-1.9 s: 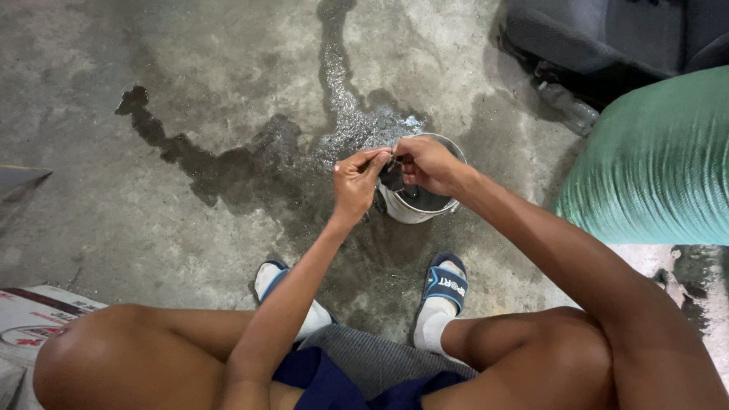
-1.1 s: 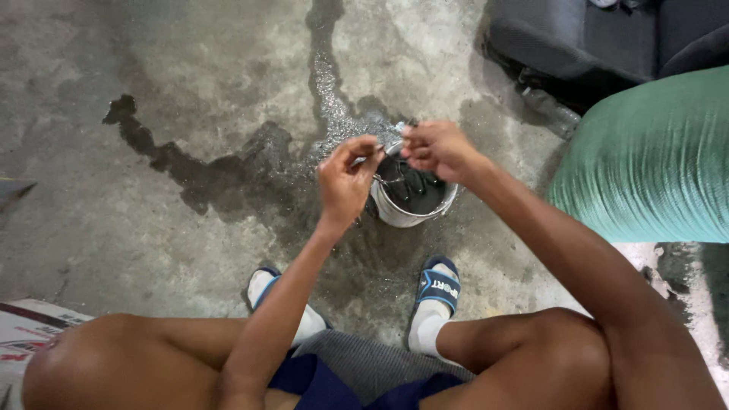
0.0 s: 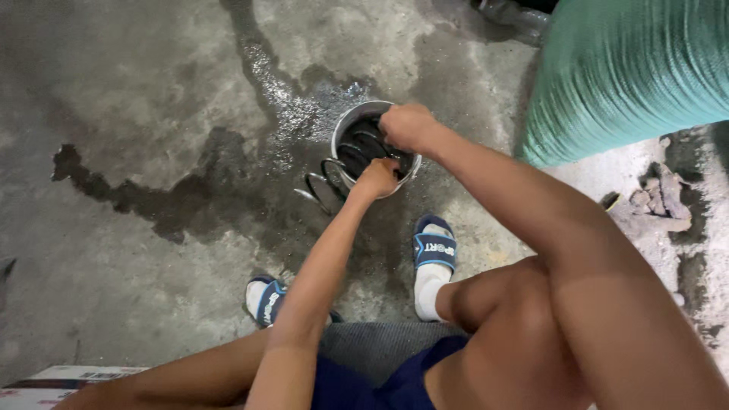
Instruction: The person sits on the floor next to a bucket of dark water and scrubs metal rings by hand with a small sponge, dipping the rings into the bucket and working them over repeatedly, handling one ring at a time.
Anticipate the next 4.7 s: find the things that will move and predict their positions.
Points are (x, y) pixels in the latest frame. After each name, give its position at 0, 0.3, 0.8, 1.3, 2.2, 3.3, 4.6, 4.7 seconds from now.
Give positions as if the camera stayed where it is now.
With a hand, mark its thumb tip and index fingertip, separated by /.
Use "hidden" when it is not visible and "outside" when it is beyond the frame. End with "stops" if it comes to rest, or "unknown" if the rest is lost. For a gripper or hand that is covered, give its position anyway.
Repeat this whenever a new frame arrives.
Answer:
small dirty yellow sponge: hidden hidden (405, 163) (282, 160) (300, 188) (306, 166) (309, 179) (330, 177)
left hand: (405, 168)/(406, 165) (415, 165)/(418, 163) (412, 166)/(417, 156) (279, 157)/(284, 151) (300, 189)/(291, 179) (312, 175)/(303, 160) (318, 182)/(312, 173) (339, 180)/(333, 174)
right hand: (389, 140)/(386, 136) (384, 147)/(380, 144) (391, 124)/(389, 119) (383, 182)/(400, 177) (387, 177)/(396, 180) (322, 171)/(326, 173) (399, 149)/(393, 151) (400, 153)/(398, 149)

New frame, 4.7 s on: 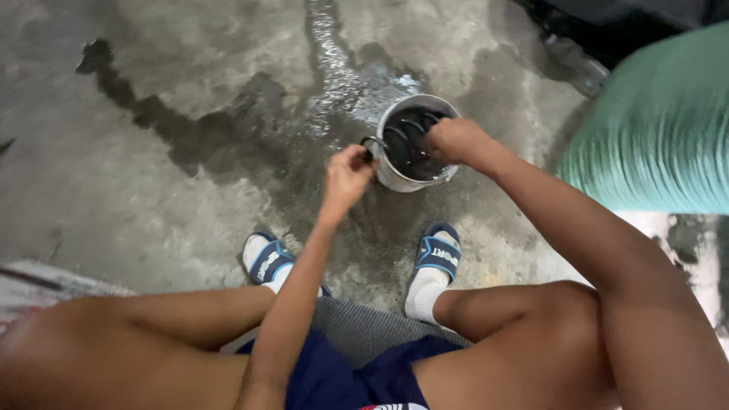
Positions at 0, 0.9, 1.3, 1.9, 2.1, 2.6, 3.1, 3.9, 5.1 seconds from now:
black metal coil spring: (393, 146) (393, 146) (393, 146) (389, 152) (389, 153) (389, 153) (396, 173) stops
small dirty yellow sponge: (366, 156) (380, 141) (387, 133) (398, 115) (424, 92) (394, 170) (380, 203) (374, 190) (375, 192)
left hand: (373, 162)/(369, 155) (449, 160)/(447, 156) (394, 140)/(397, 128) (362, 140)/(363, 146) (348, 142)/(338, 132) (352, 146)/(353, 149) (363, 173)/(354, 193) (359, 175)/(355, 194) (363, 176)/(364, 195)
right hand: (437, 155)/(435, 151) (439, 146)/(435, 132) (394, 129)/(393, 129) (396, 113)/(392, 109) (419, 115)/(416, 98) (394, 175)/(395, 167) (383, 222)/(384, 207) (374, 198)/(368, 178) (375, 198)/(370, 178)

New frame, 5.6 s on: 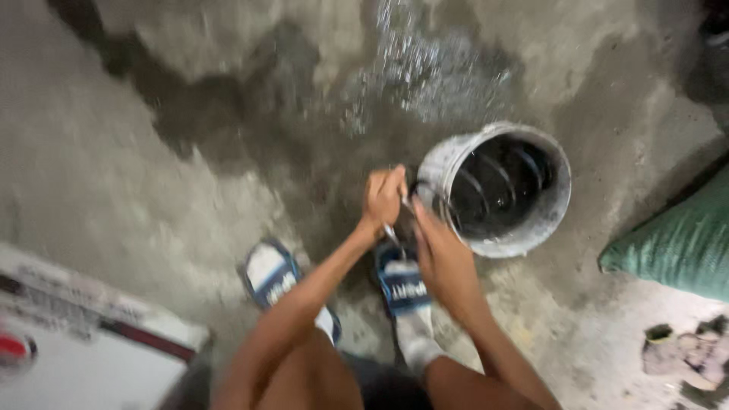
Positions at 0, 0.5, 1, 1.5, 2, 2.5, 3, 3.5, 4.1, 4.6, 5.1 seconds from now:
left hand: (399, 169)/(401, 194) (395, 164)/(397, 187) (400, 166)/(403, 180) (407, 156)/(408, 171) (396, 165)/(396, 186) (394, 170)/(393, 193) (397, 178)/(393, 197) (403, 188)/(402, 207) (401, 181)/(405, 201) (403, 179)/(404, 201) (404, 177)/(404, 194)
right hand: (418, 225)/(415, 196) (415, 231)/(408, 201) (422, 231)/(414, 204) (414, 206)/(404, 177) (419, 228)/(413, 205) (414, 235)/(407, 206) (510, 239)/(502, 239) (440, 238)/(434, 220) (425, 237)/(424, 210) (425, 236)/(417, 208) (422, 231)/(411, 206)

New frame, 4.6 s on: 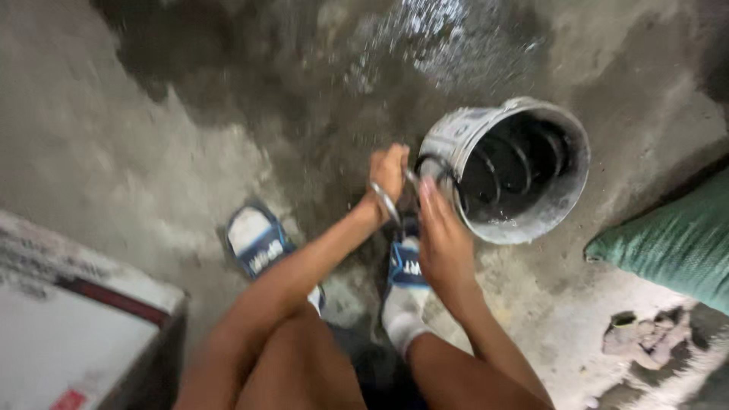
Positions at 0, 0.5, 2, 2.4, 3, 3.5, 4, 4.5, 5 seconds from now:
black metal coil spring: (458, 177) (460, 173) (465, 175) (471, 174) (472, 176) (478, 174) (474, 177) (472, 175) (478, 180)
small dirty yellow sponge: hidden hidden hidden (435, 196) (445, 196) (451, 198) (456, 201) (441, 193) (430, 187)
left hand: (402, 149)/(401, 172) (404, 147)/(401, 164) (411, 145)/(412, 166) (414, 148)/(415, 168) (412, 149)/(404, 172) (414, 153)/(410, 171) (412, 150)/(405, 171) (412, 148)/(406, 169) (419, 148)/(415, 171)
right hand: (426, 214)/(421, 184) (422, 209)/(415, 180) (434, 202)/(428, 174) (437, 212)/(428, 191) (445, 203)/(449, 188) (421, 191)/(420, 179) (440, 217)/(462, 189) (448, 204)/(449, 191) (435, 195)/(442, 189)

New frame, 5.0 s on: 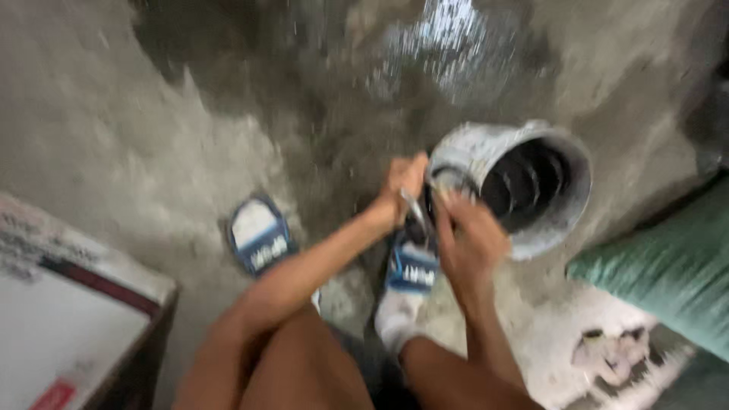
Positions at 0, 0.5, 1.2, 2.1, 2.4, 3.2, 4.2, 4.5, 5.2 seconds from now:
black metal coil spring: (476, 191) (478, 184) (479, 189) (458, 189) (455, 184) (458, 185) (463, 185) (465, 186) (464, 195)
left hand: (423, 156)/(417, 178) (421, 147)/(422, 169) (424, 150)/(415, 171) (410, 157)/(402, 178) (404, 149)/(398, 169) (411, 156)/(399, 175) (414, 160)/(407, 180) (416, 154)/(404, 172) (409, 153)/(410, 184)
right hand: (444, 203)/(452, 198) (450, 205)/(458, 206) (448, 200)/(453, 201) (435, 213)/(443, 207) (429, 211)/(435, 208) (435, 205)/(437, 200) (438, 200)/(439, 199) (519, 248)/(527, 234) (487, 236)/(483, 231)

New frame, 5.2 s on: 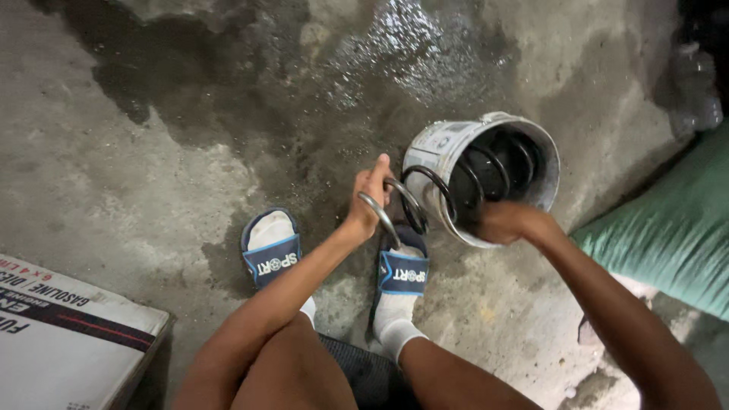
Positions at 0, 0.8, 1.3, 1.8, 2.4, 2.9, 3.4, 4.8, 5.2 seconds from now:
small dirty yellow sponge: hidden (417, 211) (416, 206) (424, 201) (427, 214) (399, 193) (415, 200) hidden (437, 220)
left hand: (382, 157)/(388, 187) (382, 154)/(385, 184) (391, 153)/(386, 184) (402, 150)/(396, 177) (403, 153)/(397, 180) (393, 157)/(391, 181) (388, 156)/(387, 179) (293, 106)/(371, 93) (316, 126)/(371, 114)
right hand: (473, 228)/(469, 224) (415, 222)/(422, 216) (419, 221)/(424, 204) (417, 199)/(418, 188) (424, 201)/(425, 200) (413, 201)/(414, 208) (409, 198)/(409, 201) (477, 225)/(477, 216) (440, 230)/(441, 219)

